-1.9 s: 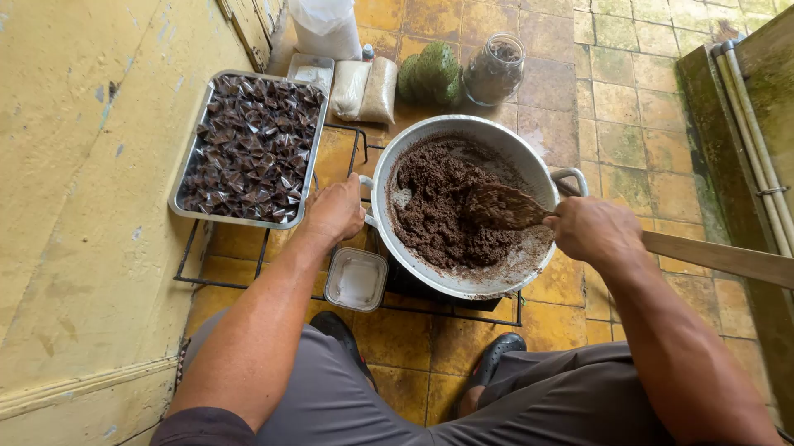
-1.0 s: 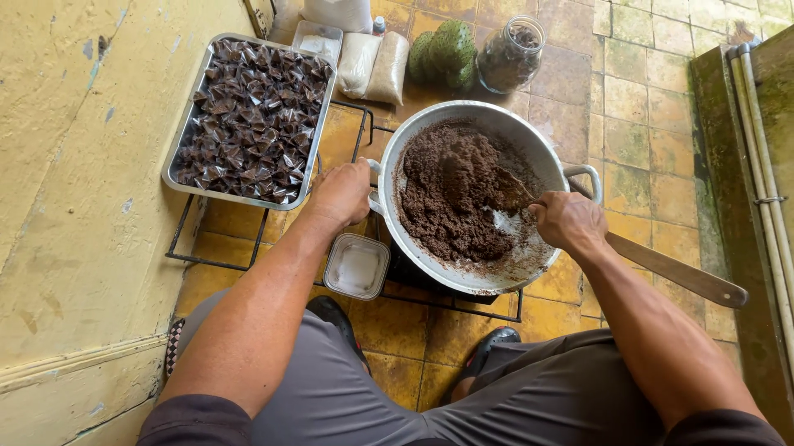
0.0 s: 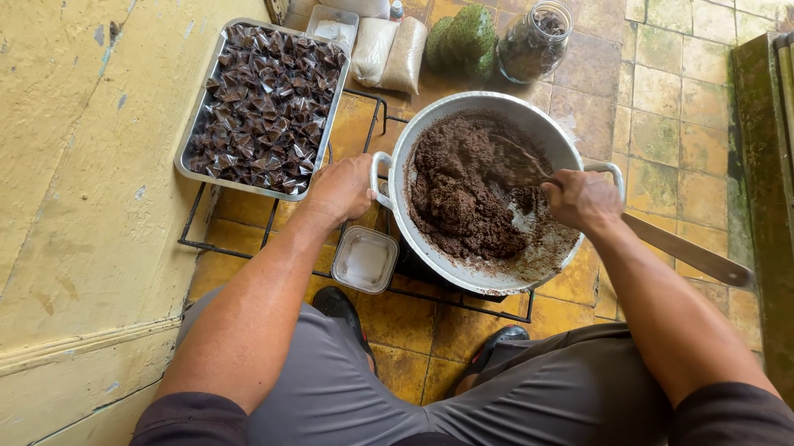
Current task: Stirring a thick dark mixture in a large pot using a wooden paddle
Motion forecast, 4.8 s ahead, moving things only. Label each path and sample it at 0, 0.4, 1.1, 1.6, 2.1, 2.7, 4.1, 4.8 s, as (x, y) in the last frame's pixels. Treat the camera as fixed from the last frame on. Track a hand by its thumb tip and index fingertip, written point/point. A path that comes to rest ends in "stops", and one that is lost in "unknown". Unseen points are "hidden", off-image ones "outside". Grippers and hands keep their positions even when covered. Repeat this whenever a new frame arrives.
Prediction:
long wooden paddle: (613, 217) (622, 214) (597, 243) (660, 234) (590, 221) (689, 270) (639, 265) (639, 277)
right hand: (548, 190)/(558, 197) (551, 190)/(558, 194) (524, 225)/(528, 232) (581, 206)/(592, 215) (517, 192)/(535, 213) (612, 255)/(609, 242) (578, 224)/(575, 250) (570, 253)/(572, 252)

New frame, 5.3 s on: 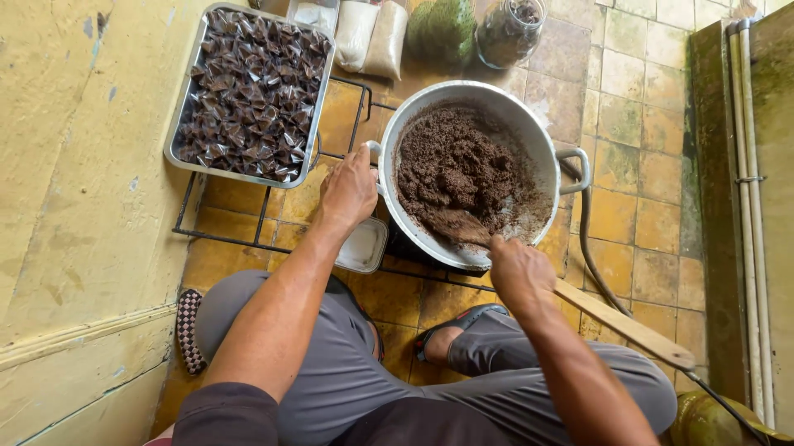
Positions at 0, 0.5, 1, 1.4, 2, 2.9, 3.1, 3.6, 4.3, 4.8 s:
long wooden paddle: (546, 282) (536, 264) (527, 235) (533, 268) (502, 271) (512, 217) (493, 235) (519, 292) (539, 275) (526, 247)
left hand: (372, 170)/(365, 150) (375, 176)/(362, 154) (358, 178)/(361, 165) (360, 174)/(362, 161) (363, 171)/(362, 154) stops
right hand: (500, 258)/(496, 251) (498, 229)/(498, 244) (489, 201)/(493, 201) (495, 242)/(488, 240) (474, 247)/(467, 241) (488, 181)/(487, 179) (469, 209)/(468, 195) (486, 254)/(483, 246) (512, 235)/(505, 232) (502, 209)/(498, 209)

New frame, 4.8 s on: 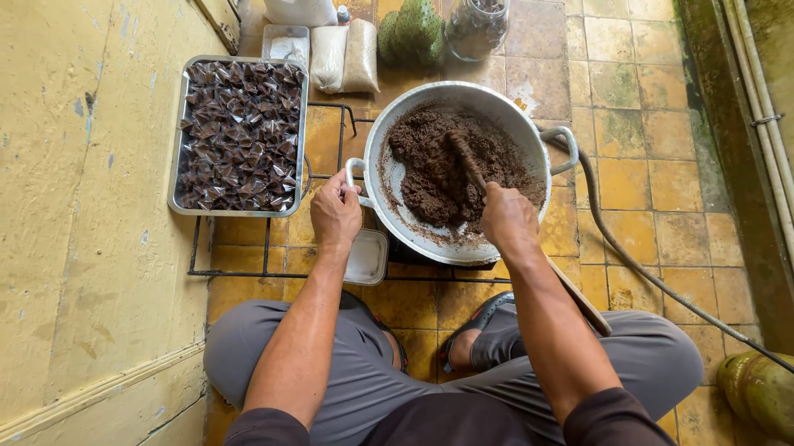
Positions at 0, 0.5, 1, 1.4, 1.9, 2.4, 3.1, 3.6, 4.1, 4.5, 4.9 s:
long wooden paddle: (524, 233) (560, 271) (538, 280) (522, 247) (555, 230) (520, 252) (585, 267) (551, 221) (579, 248) (598, 258) (547, 223)
right hand: (492, 200)/(491, 200) (507, 253)/(493, 236) (499, 261)/(487, 248) (484, 221)/(477, 212) (517, 198)/(513, 189) (484, 234)/(472, 214) (528, 250)/(527, 241) (507, 189)/(505, 188) (541, 225)/(523, 209) (567, 232)/(561, 225) (515, 194)/(510, 190)

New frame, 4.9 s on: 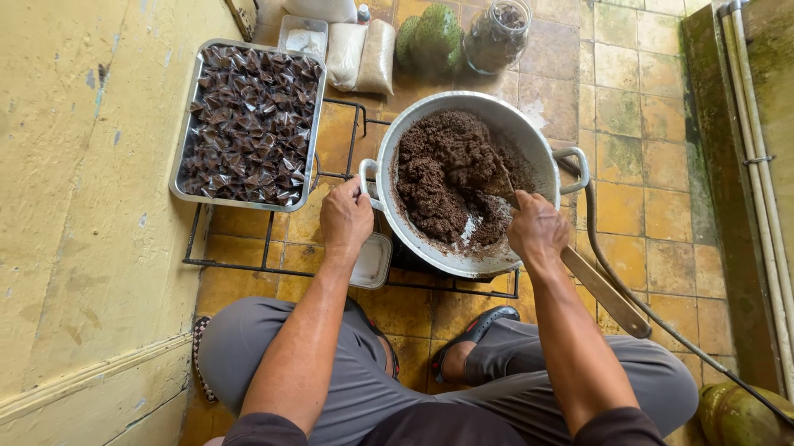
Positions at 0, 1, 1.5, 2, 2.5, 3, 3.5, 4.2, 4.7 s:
long wooden paddle: (555, 243) (552, 252) (568, 271) (632, 250) (570, 202) (616, 257) (599, 278) (574, 263) (567, 269)
right hand: (524, 211)/(520, 206) (522, 217)/(518, 195) (518, 245)/(520, 232) (595, 216)/(585, 211) (520, 181)/(517, 173) (563, 222)/(549, 204) (542, 254)/(544, 251) (537, 229)/(525, 211) (513, 240)/(510, 226)

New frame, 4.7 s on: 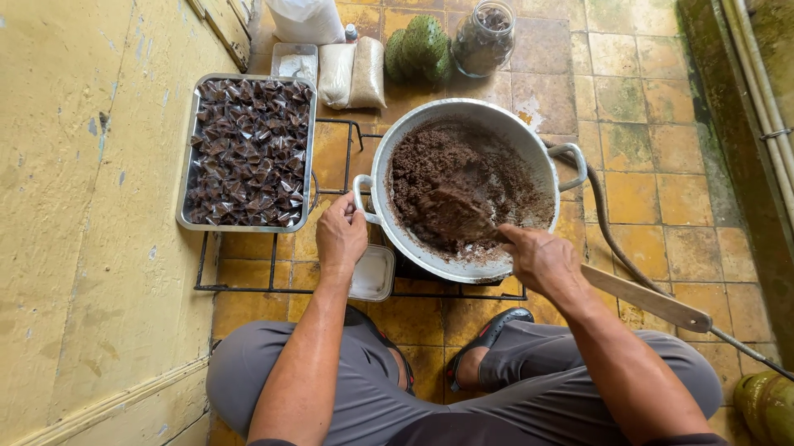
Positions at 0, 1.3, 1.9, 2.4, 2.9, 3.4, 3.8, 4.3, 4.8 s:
long wooden paddle: (568, 268) (612, 261) (588, 299) (536, 272) (563, 283) (503, 295) (520, 271) (519, 221) (538, 278)
right hand: (510, 242)/(507, 228) (538, 248)/(535, 223) (531, 279)/(523, 277) (497, 246)/(500, 255) (530, 245)/(526, 248) (469, 269)/(462, 260) (495, 244)/(488, 246) (485, 192)/(488, 188) (491, 251)/(486, 238)

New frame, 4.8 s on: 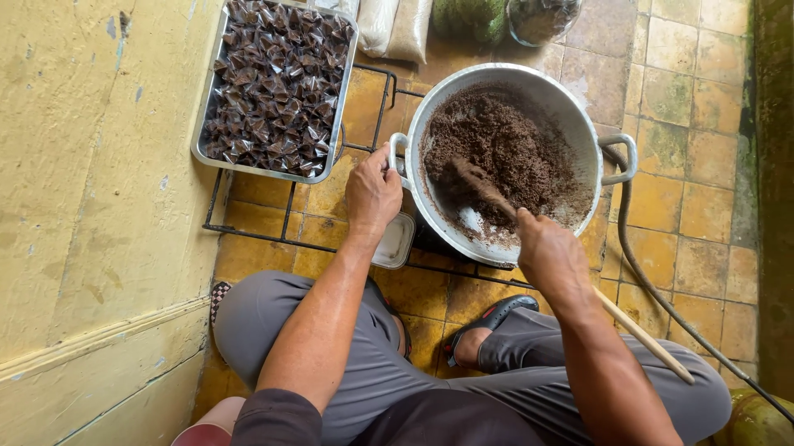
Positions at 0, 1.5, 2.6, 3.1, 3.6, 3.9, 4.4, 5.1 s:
long wooden paddle: (571, 270) (570, 258) (611, 313) (567, 260) (615, 253) (552, 231) (685, 282) (553, 251)
right hand: (526, 235)/(521, 221) (545, 219)/(541, 217) (552, 279)/(535, 266) (528, 226)/(522, 216) (584, 203)/(580, 193) (523, 199)/(520, 190) (624, 253)/(590, 230) (534, 221)/(517, 205)

